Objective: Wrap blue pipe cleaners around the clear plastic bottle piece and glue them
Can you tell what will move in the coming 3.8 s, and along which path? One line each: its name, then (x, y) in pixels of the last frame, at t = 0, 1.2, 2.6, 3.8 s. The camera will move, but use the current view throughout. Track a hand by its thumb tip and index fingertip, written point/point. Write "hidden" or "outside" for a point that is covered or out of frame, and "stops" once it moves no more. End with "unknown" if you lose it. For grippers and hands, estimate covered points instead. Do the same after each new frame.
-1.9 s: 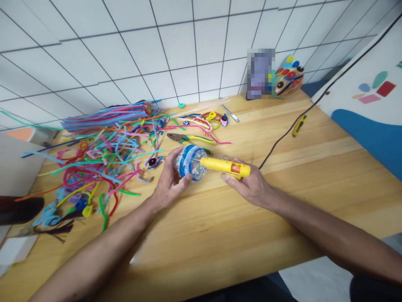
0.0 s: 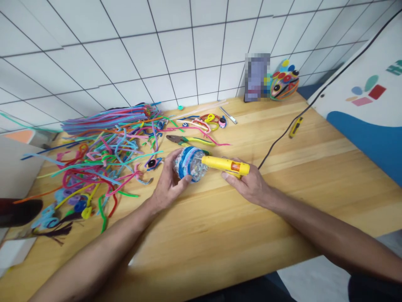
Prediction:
yellow hot glue gun: (226, 165) (257, 128) (242, 138) (242, 138)
right hand: (223, 173)/(224, 175) (250, 133)/(252, 133) (198, 159)/(201, 162) (200, 161)/(200, 160)

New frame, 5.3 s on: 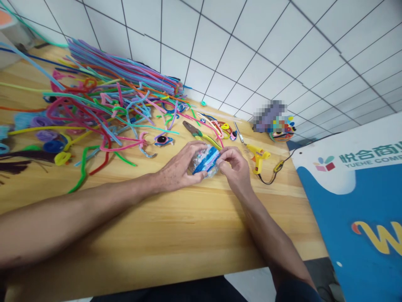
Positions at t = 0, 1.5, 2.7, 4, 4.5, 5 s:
left hand: (204, 174)/(210, 149) (199, 178)/(212, 146) (207, 169)/(210, 148) stops
right hand: (217, 160)/(219, 162) (214, 159)/(215, 149) (215, 157)/(215, 149) (201, 177)/(214, 149) stops

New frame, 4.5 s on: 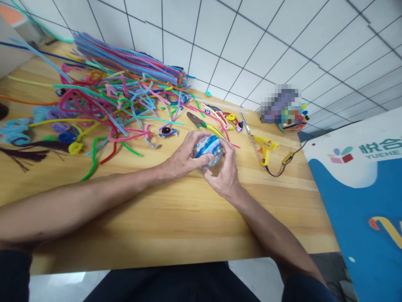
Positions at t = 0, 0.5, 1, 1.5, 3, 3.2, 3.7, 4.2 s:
right hand: (206, 166)/(219, 139) (204, 167)/(220, 140) (204, 166)/(219, 140) (203, 166)/(216, 148) (206, 163)/(212, 150) (206, 162)/(212, 150) (202, 165)/(222, 144) (211, 168)/(224, 148)

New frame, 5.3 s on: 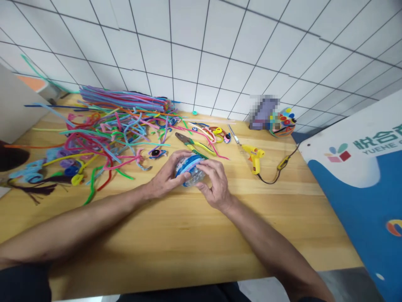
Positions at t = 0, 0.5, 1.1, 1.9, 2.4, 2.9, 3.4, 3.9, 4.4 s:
left hand: (190, 174)/(192, 155) (189, 176)/(192, 157) (189, 174)/(191, 155) (189, 173)/(192, 154) (193, 176)/(195, 156) (194, 175)/(195, 157) (191, 174)/(192, 155) (188, 167)/(185, 151) (190, 175)/(188, 155)
right hand: (197, 185)/(196, 164) (191, 187)/(193, 166) (183, 186)/(193, 160) (238, 194)/(230, 173) unknown

